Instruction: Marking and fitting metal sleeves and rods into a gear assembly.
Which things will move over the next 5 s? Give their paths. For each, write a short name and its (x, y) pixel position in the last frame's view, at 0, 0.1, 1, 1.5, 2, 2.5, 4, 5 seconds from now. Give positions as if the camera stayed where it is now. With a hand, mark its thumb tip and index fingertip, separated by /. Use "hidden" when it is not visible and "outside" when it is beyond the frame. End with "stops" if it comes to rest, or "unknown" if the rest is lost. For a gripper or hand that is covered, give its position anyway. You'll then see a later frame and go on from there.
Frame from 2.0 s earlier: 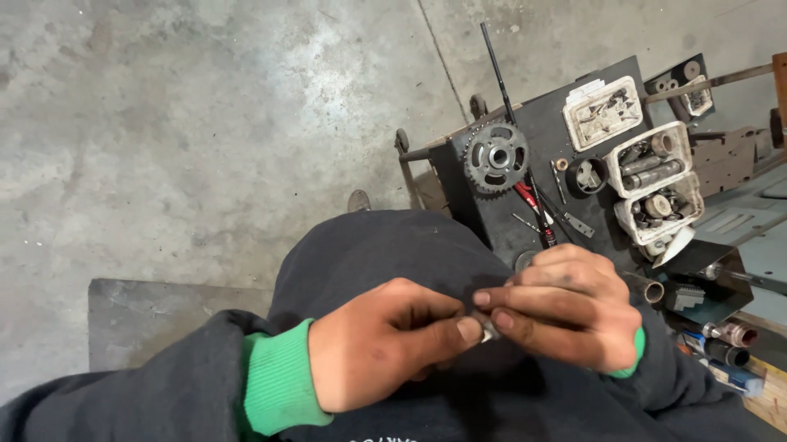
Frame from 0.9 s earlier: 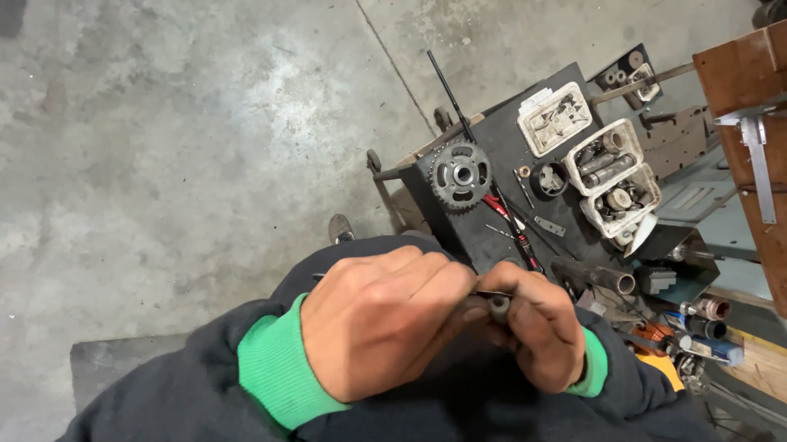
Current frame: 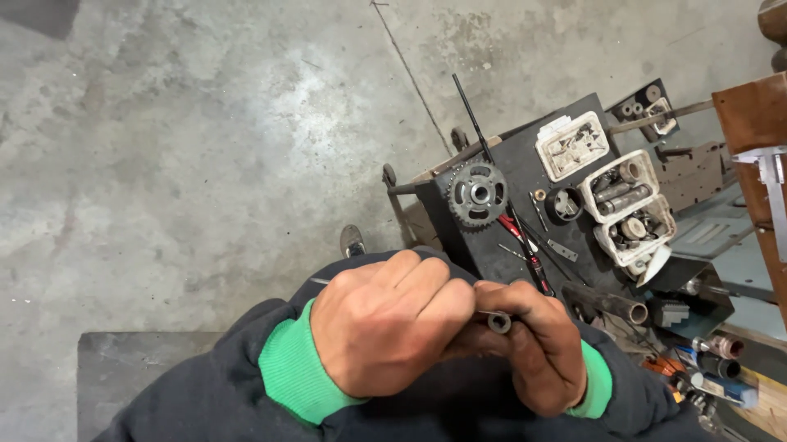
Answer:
small grey cylindrical sleeve: (498, 323) (492, 318) (481, 317) (481, 320) (481, 330) (480, 311) (501, 320) (476, 312)
thin flat metal blade: (482, 312) (476, 310) (455, 331) (459, 335) (456, 332) (467, 323) hidden hidden
left hand: (486, 314)/(447, 310) (478, 310)/(440, 307) (437, 314)/(415, 318) (425, 314)/(407, 320) (438, 322)/(412, 324) (445, 318)/(415, 337) (431, 300)/(408, 297) (414, 322)/(402, 317)
right hand: (507, 331)/(469, 309) (504, 329)/(469, 303) (471, 337)/(475, 301) (478, 336)/(480, 302) (474, 339)/(479, 309) (459, 332)/(453, 316) (498, 337)/(478, 328) (482, 339)/(455, 316)

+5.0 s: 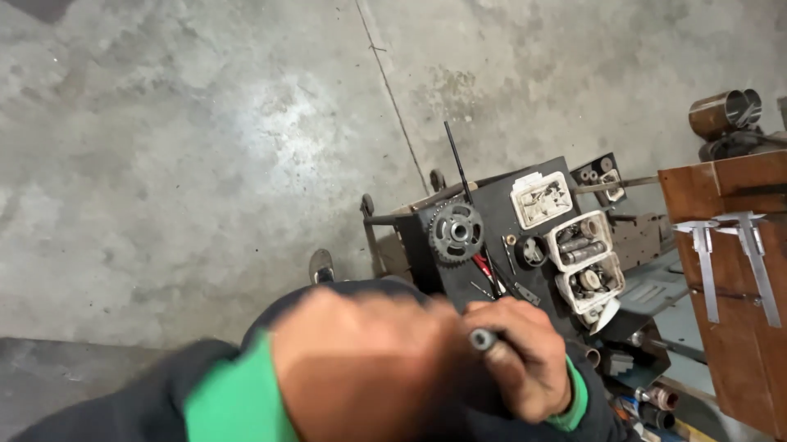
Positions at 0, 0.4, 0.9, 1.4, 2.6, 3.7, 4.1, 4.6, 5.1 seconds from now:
small grey cylindrical sleeve: (482, 339) (488, 348) (486, 337) (493, 342) (506, 343) (499, 364) (501, 368) (507, 371) (511, 358)
thin flat metal blade: hidden (448, 285) hidden hidden (488, 336) (257, 329) (247, 330) (259, 349) (241, 336)
left hand: (439, 339)/(427, 334) (438, 335)/(421, 334) (439, 330)/(421, 325) (449, 320)/(416, 326) (463, 333)/(425, 348) (460, 350)/(422, 366) (447, 356)/(412, 374) (471, 371)/(419, 386) (454, 337)/(411, 362)
right hand: (488, 363)/(460, 342) (488, 358)/(467, 353) (491, 360)/(467, 345) (491, 359)/(476, 337) (499, 354)/(485, 330) (509, 367)/(481, 345) (510, 361)/(493, 341) (489, 358)/(489, 344) (505, 359)/(486, 331)

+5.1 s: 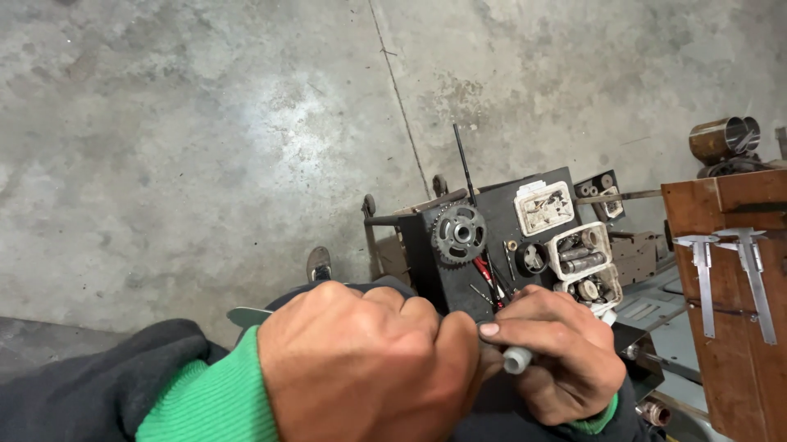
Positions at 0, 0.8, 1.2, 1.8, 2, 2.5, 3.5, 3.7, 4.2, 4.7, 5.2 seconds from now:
small grey cylindrical sleeve: (516, 360) (511, 363) (514, 372) (516, 356) (522, 359) (528, 345) (522, 340) (529, 336) (520, 337) stops
thin flat metal blade: (250, 317) (261, 333) (269, 363) (248, 312) (257, 304) (519, 340) (512, 330) (520, 341) (510, 327) (515, 341) (505, 330)
left hand: (464, 334)/(419, 356) (447, 357)/(419, 369) (483, 360)/(430, 386) (452, 332)/(423, 344) (461, 338)/(428, 345) (508, 359)/(469, 357) (499, 348)/(476, 359) (501, 352)/(489, 349) (496, 347)/(487, 339) (497, 354)/(481, 357) (488, 348)/(469, 368)
right hand: (511, 360)/(492, 332) (499, 363)/(504, 336) (493, 366)/(514, 349) (534, 367)/(492, 330) (530, 372)/(499, 345) (543, 350)/(493, 343) (525, 358)/(484, 338) (532, 353)/(495, 337) (525, 356)/(488, 326) (531, 354)/(487, 343) (541, 338)/(485, 335)

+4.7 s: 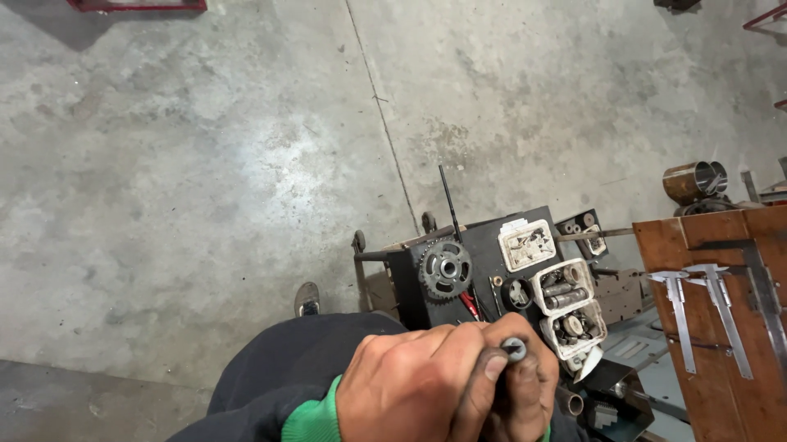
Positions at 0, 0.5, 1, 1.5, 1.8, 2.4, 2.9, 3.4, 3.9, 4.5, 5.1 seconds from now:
small grey cylindrical sleeve: (514, 350) (511, 347) (507, 354) (512, 343) (514, 346) (517, 360) (491, 354) (503, 361) (507, 361) (513, 373) (506, 375)
thin flat metal blade: (508, 350) (499, 339) (495, 339) (500, 343) (504, 349) (509, 361) (483, 348) (495, 360) stops
left hand: (492, 362)/(477, 367) (484, 355)/(467, 376) (482, 355)/(471, 361) (484, 356)/(470, 358) (489, 361)/(471, 351) (494, 370)/(472, 359) (466, 355)/(450, 365) (475, 367)/(452, 371) (486, 363)/(452, 367) (489, 365)/(454, 375) (483, 361)/(452, 371)
right hand: (523, 365)/(482, 358) (532, 350)/(480, 349) (520, 365)/(493, 349) (523, 357)/(485, 335) (508, 366)/(488, 336) (507, 378)/(480, 366) (495, 369)/(461, 358) (514, 373)/(467, 367) (500, 376)/(471, 355) (498, 379)/(474, 361) (495, 386)/(470, 375)

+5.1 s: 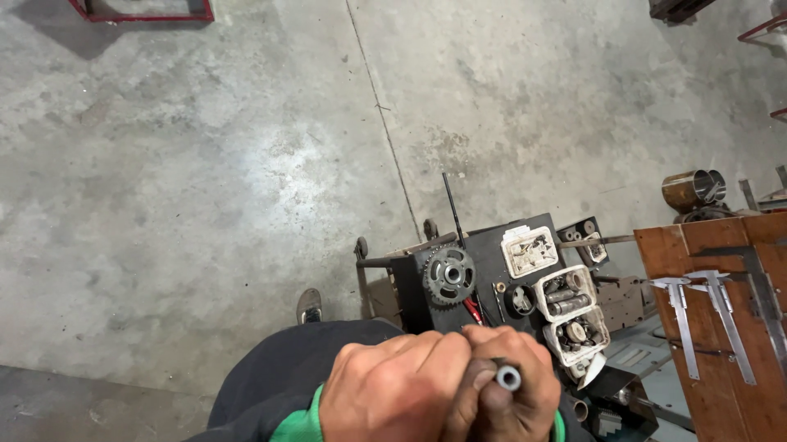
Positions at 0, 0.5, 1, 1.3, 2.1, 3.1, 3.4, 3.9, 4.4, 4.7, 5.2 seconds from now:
small grey cylindrical sleeve: (508, 378) (509, 365) (495, 345) (505, 356) (492, 353) (508, 368) (513, 363) (501, 370) (500, 370) (488, 357) (490, 359)
thin flat metal blade: (500, 364) (497, 361) (489, 353) (488, 352) (484, 349) (498, 357) (502, 366) (495, 375) (490, 356) (475, 353) (486, 367)
left hand: (484, 365)/(453, 374) (482, 368)/(465, 362) (474, 359)/(449, 373) (475, 361)/(450, 376) (472, 359)/(455, 348) (481, 357)/(465, 341) (493, 367)/(460, 359) (462, 349)/(450, 361) (469, 348)/(441, 369) (466, 352)/(431, 376) (481, 363)/(444, 368)
right hand: (496, 389)/(471, 379) (491, 388)/(473, 380) (495, 364)/(467, 346) (486, 372)/(480, 358) (482, 381)/(464, 377) (493, 379)/(467, 366) (495, 391)/(476, 373) (484, 395)/(473, 383) (473, 383)/(463, 384) (488, 365)/(473, 348) (484, 379)/(460, 366)

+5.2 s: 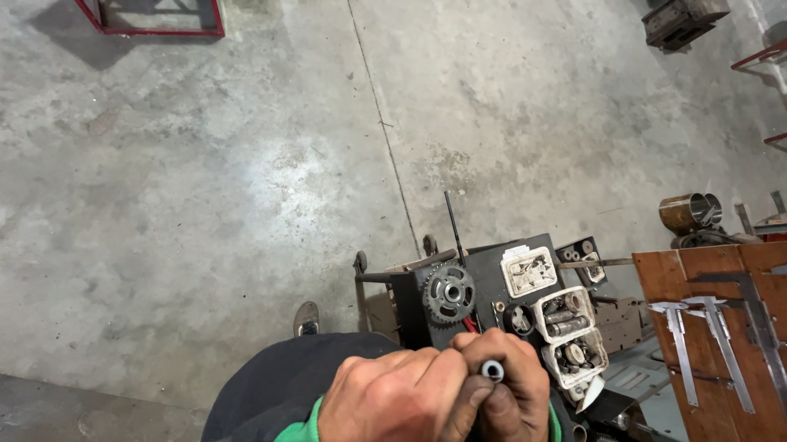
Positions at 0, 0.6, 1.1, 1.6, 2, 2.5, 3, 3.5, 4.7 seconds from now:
small grey cylindrical sleeve: (492, 371) (495, 377) (503, 382) (497, 367) (496, 377) (506, 370) (505, 377) (511, 377) (508, 369)
thin flat metal blade: (488, 378) (490, 382) (478, 391) (485, 400) (479, 386) (486, 391) (483, 376) hidden (292, 358)
left hand: (483, 374)/(447, 379) (476, 376)/(435, 383) (448, 376)/(419, 389) (448, 379)/(417, 400) (469, 374)/(420, 394) (458, 364)/(414, 392) (461, 355)/(419, 372) (460, 353)/(432, 361) (473, 347)/(442, 359)
right hand: (486, 389)/(462, 378) (477, 402)/(470, 383) (463, 402)/(484, 382) (467, 400)/(482, 373) (492, 395)/(474, 367) (495, 381)/(485, 360) (494, 381)/(485, 362) (495, 393)/(484, 366) (495, 383)/(475, 351)

